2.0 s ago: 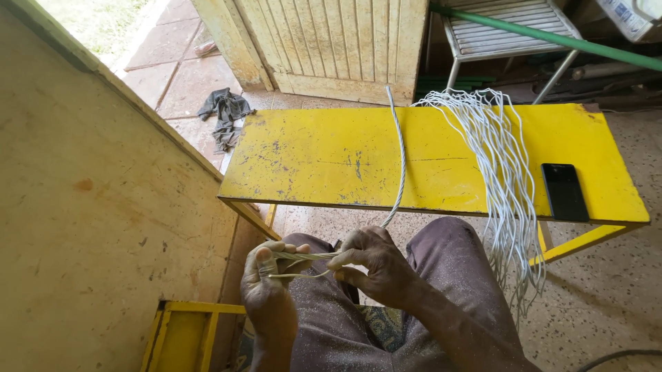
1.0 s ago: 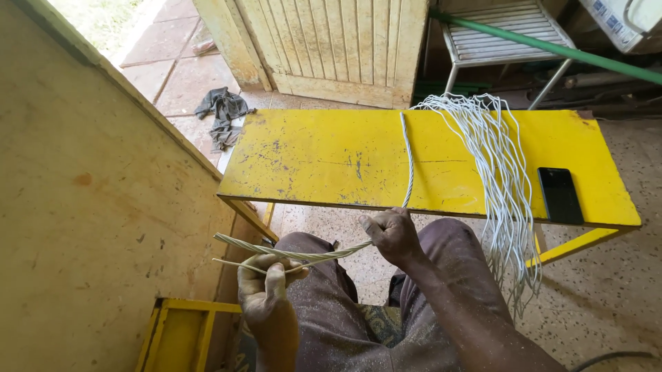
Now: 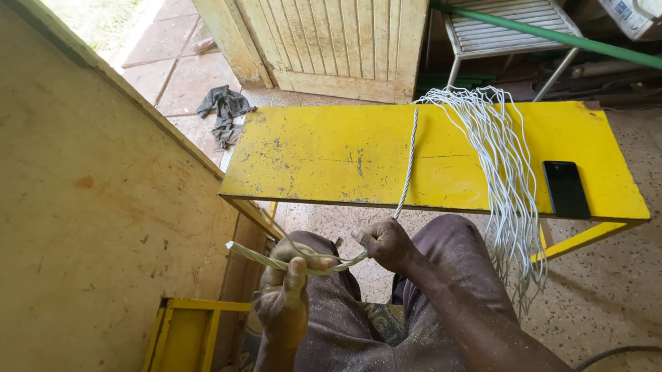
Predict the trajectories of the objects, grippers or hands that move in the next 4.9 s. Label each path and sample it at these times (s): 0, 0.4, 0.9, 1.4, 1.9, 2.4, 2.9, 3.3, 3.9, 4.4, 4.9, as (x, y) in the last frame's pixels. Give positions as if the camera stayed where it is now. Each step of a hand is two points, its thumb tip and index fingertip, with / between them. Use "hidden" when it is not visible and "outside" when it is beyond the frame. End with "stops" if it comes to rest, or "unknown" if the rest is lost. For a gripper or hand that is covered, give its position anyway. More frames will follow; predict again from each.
twisted metal cable: (393, 219) (378, 235) (373, 243) (373, 244) (381, 248) (372, 246) (375, 248) (366, 240) (345, 255) (352, 235) (343, 261)
single wavy wire strand: (323, 256) (335, 275) (338, 285) (338, 277) (271, 298) (335, 258) (317, 298) (334, 263) (328, 264) (336, 269) (334, 281)
left hand: (298, 262)/(308, 261) (277, 253)/(304, 267) (296, 263)/(320, 265) (314, 285)/(303, 264) (322, 281)/(338, 278) (284, 271)/(300, 260) (333, 288)/(341, 285) (313, 282)/(315, 258) (297, 268)/(286, 236) (274, 252)/(282, 243) (288, 278)/(295, 254)
right hand: (354, 233)/(375, 252) (380, 208)/(378, 215) (379, 217)/(380, 221) (385, 213)/(385, 217) (386, 215)/(383, 221) (379, 219)/(378, 225) (380, 218)/(379, 215) (377, 223)/(381, 210) (352, 251)/(345, 259) (348, 257)/(358, 246) (340, 270)/(340, 263)

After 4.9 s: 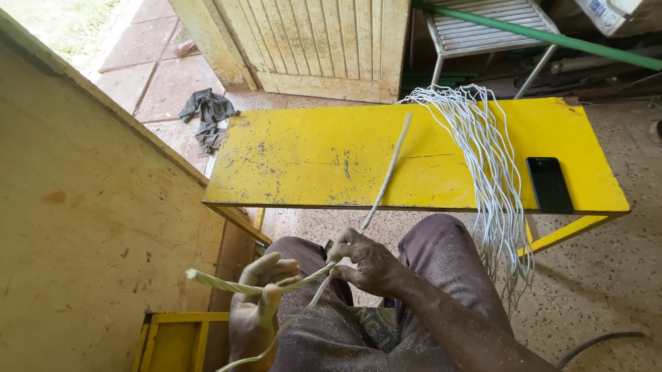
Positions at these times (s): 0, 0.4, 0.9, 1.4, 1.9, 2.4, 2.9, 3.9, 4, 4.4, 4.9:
twisted metal cable: (332, 265) (333, 255) (340, 268) (342, 266) (344, 267) (316, 244) (324, 246) (355, 255) (354, 259) (342, 247) (352, 255)
single wavy wire strand: (324, 284) (331, 273) (320, 255) (325, 253) (330, 256) (327, 259) (331, 262) (330, 262) (324, 259) (351, 259) (356, 264)
left hand: (275, 285)/(282, 259) (312, 301)/(325, 291) (277, 265)/(286, 256) (298, 290)/(310, 265) (303, 291)/(307, 256) (225, 261)/(238, 261) (268, 282)/(278, 274) (348, 298)/(353, 292) (331, 286)/(336, 281) (358, 294)/(376, 291) (326, 319)/(362, 295)
right hand: (330, 273)/(329, 266) (332, 263)/(324, 253) (329, 289)/(329, 281) (334, 285)/(340, 264) (341, 253)/(335, 251) (338, 251)/(341, 245) (338, 258)/(349, 245) (341, 258)/(341, 255) (347, 259)/(343, 256) (335, 263)/(350, 257) (348, 278)/(339, 258)

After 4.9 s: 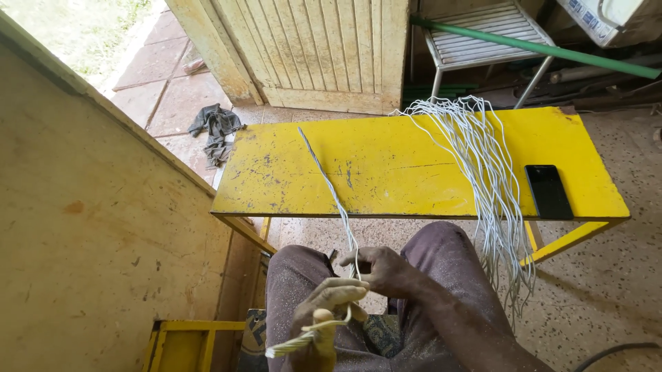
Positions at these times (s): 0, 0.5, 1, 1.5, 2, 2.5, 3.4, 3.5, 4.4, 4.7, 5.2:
twisted metal cable: (353, 258) (343, 264) (302, 254) (323, 266) (322, 252) (326, 255) (329, 250) (333, 251) (380, 231) stops
single wavy wire strand: (357, 267) (345, 259) (394, 218) (413, 208) (502, 188) (500, 186) hidden hidden hidden hidden hidden
left hand: (327, 318)/(362, 295) (300, 306)/(340, 283) (151, 286)/(210, 296) (141, 317)/(206, 337) (208, 294)/(252, 307) (222, 284)/(264, 296) (246, 270)/(282, 285) (259, 262)/(289, 277) (314, 298)/(319, 285) (322, 299)/(340, 289) (315, 293)/(329, 284)
right hand: (350, 282)/(341, 263) (353, 265)/(344, 248) (397, 224)/(394, 220) (402, 214)/(403, 213) (489, 167)/(493, 166) (515, 179)/(511, 175) (484, 209)/(487, 198) (434, 227)/(423, 218) (356, 256)/(377, 277) (363, 258)/(382, 278) (363, 255)/(383, 275)

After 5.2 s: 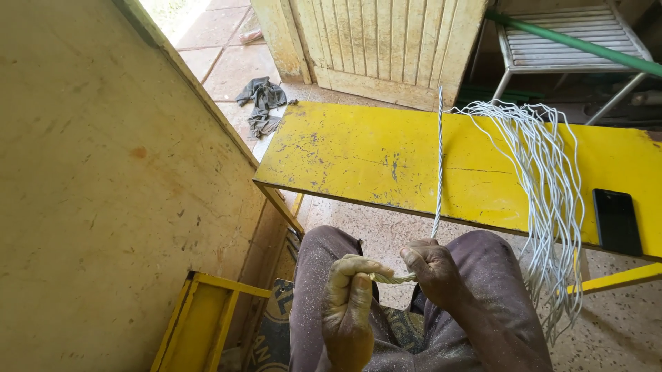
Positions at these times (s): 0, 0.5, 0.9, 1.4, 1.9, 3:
twisted metal cable: (434, 229) (428, 232) (422, 236) (430, 233) (436, 231) (437, 231)
left hand: (363, 276)/(378, 271) (374, 279)/(383, 290) (361, 289)/(367, 292) (359, 282)/(354, 278) (362, 284)/(354, 275) (341, 277)/(340, 281)
right hand: (405, 249)/(422, 273) (397, 256)/(402, 286) (393, 263)/(402, 292) (389, 252)/(412, 277) stops

